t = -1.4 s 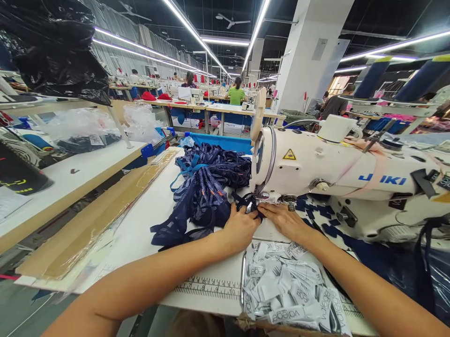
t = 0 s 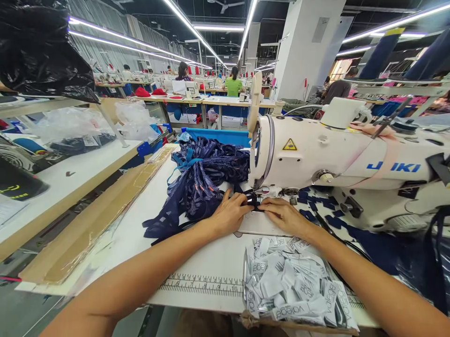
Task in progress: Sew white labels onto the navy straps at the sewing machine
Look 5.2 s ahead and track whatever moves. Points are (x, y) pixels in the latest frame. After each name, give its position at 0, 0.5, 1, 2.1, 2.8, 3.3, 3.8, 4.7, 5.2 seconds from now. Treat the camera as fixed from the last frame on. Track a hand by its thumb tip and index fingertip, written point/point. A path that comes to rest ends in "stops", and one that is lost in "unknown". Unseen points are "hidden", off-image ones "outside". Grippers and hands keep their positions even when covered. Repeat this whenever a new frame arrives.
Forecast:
navy strappy garment: hidden hidden hidden hidden hidden hidden hidden (232, 227) (253, 201)
left hand: (240, 212)/(254, 209) (243, 216)/(255, 213) (241, 215)/(255, 213) (239, 205)/(246, 197) (240, 200)/(250, 194) (243, 197)/(252, 193) (232, 210)/(236, 206) (224, 233)/(223, 239) (261, 215)/(263, 223)
right hand: (267, 210)/(256, 210) (266, 214)/(256, 212) (265, 214)/(256, 212) (268, 200)/(260, 201) (263, 204)/(261, 204) (262, 202)/(262, 203) (267, 203)/(262, 203) (220, 197)/(216, 187) (301, 196)/(299, 197)

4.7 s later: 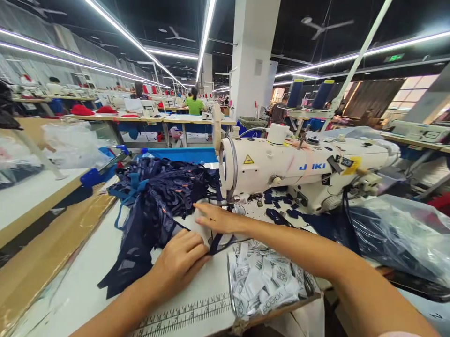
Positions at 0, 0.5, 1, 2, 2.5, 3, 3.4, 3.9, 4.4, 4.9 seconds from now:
navy strappy garment: (214, 243) (229, 213) (235, 222) (236, 224) (236, 225) (234, 221) (234, 219) (233, 214) stops
left hand: (207, 251)/(206, 259) (239, 225)/(242, 232) (232, 240)/(241, 234) (229, 246)/(236, 243) (229, 244)/(237, 241) (231, 243)/(240, 236) (232, 239)/(240, 231) (232, 235)/(239, 227) (219, 228)/(230, 225) (224, 232)/(233, 223)
right hand: (197, 217)/(192, 208) (268, 200)/(267, 201) (265, 201)/(263, 205) (238, 217)/(239, 222) (240, 220)/(238, 223) (246, 220)/(234, 221) (247, 218)/(234, 219) (248, 217)/(234, 215) (243, 222)/(235, 221) (244, 220)/(235, 222)

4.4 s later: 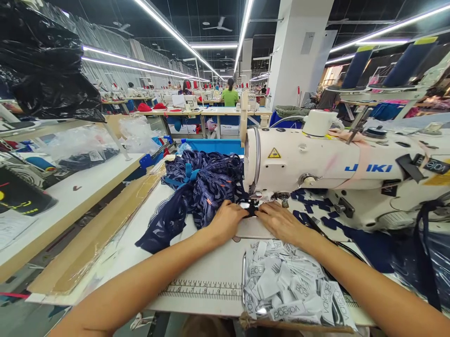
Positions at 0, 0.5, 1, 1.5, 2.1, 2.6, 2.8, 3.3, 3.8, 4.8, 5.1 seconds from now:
navy strappy garment: (252, 209) (253, 207) (253, 208) (253, 206) (247, 200) (249, 202) (250, 203) (251, 203) (253, 205) hidden hidden
navy strappy garment: hidden hidden hidden hidden hidden hidden hidden hidden hidden (240, 258) (250, 219)
left hand: (238, 218)/(250, 218) (243, 222)/(253, 216) (238, 230)/(252, 217) (239, 219)/(251, 216) (242, 211)/(247, 210) (238, 210)/(246, 202) (240, 208)/(248, 200) (241, 205)/(248, 200) (243, 210)/(248, 203) (235, 251)/(232, 263) (251, 218)/(241, 231)
right hand: (264, 217)/(256, 214) (265, 215)/(255, 215) (262, 219)/(254, 218) (260, 220)/(253, 215) (256, 197)/(253, 201) (262, 209)/(258, 206) (260, 209)/(259, 209) (260, 208)/(259, 212) (261, 208)/(258, 208) (248, 218)/(244, 214) (301, 210)/(301, 216)

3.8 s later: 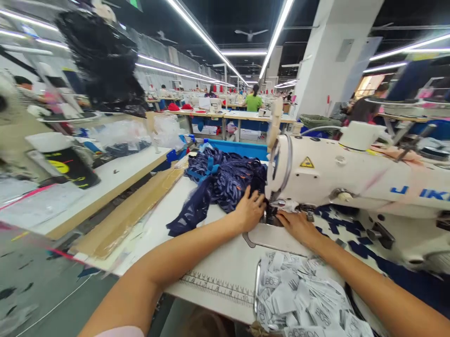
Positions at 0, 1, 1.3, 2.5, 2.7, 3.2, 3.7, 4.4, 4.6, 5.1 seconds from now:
navy strappy garment: hidden (256, 262) (269, 224) (272, 217) (272, 220) (271, 216) (273, 218) (272, 215) stops
left hand: (260, 215)/(266, 209) (254, 253)/(250, 264) (270, 224)/(259, 235) (259, 240)/(269, 240) (260, 240)/(269, 241) (260, 239)/(269, 240) (263, 239)/(270, 241) (265, 234)/(273, 232) (266, 233)/(274, 230) (271, 231)/(274, 227)
right hand: (279, 216)/(275, 216) (266, 223)/(262, 218) (325, 226)/(323, 232) (283, 225)/(281, 227) (281, 223)/(277, 227) (278, 222)/(278, 226) (280, 229)/(271, 229) (285, 225)/(272, 220) (285, 223)/(272, 219) (288, 223)/(273, 215)

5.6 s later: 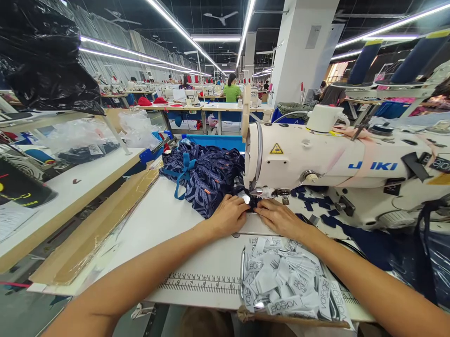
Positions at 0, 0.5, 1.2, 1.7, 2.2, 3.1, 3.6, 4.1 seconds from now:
navy strappy garment: (252, 201) (252, 202) (253, 202) (252, 201) (243, 197) (249, 198) (250, 198) (237, 185)
left hand: (242, 213)/(250, 210) (240, 220)/(252, 215) (238, 222)/(250, 213) (236, 209)/(250, 209) (238, 207)/(240, 205) (236, 203)/(247, 197) (237, 202)/(247, 197) (226, 195)/(236, 187)
right hand: (261, 215)/(253, 213) (263, 215)/(253, 214) (261, 215)/(254, 214) (262, 211)/(255, 209) (260, 200)/(256, 201) (260, 205)/(259, 207) (259, 204)/(258, 204) (274, 196)/(271, 201)

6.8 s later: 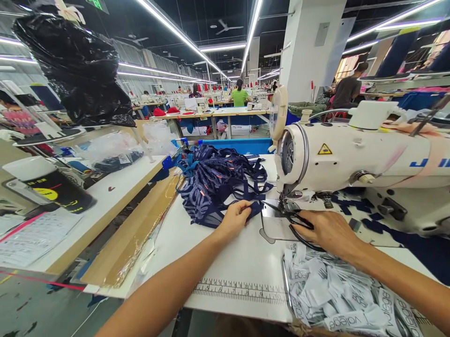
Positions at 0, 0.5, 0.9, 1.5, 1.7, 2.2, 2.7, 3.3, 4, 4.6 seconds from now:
black scissors: (295, 221) (286, 217) (287, 216) (284, 216) (283, 216) (281, 215) (278, 217) (285, 214) (284, 215) (335, 245)
navy strappy garment: (250, 204) (251, 204) (248, 200) (247, 201) (247, 201) (246, 202) (244, 203) (243, 200) (245, 206) (241, 212)
left hand: (254, 210)/(256, 212) (253, 209)/(254, 211) (247, 206)/(250, 207) (248, 206)/(250, 207) (248, 206)/(250, 207) (252, 210)/(253, 204) (256, 210)/(257, 213) (250, 204)/(251, 211) (251, 212)/(252, 212) (267, 230)/(261, 221)
right hand: (296, 223)/(305, 228) (289, 221)/(296, 227) (292, 220)/(299, 220) (286, 217)/(299, 219) (286, 219)/(299, 221) (285, 219)/(295, 221) (282, 221)/(293, 225) (290, 217)/(299, 216) (285, 219)/(298, 222) (324, 244)/(336, 246)

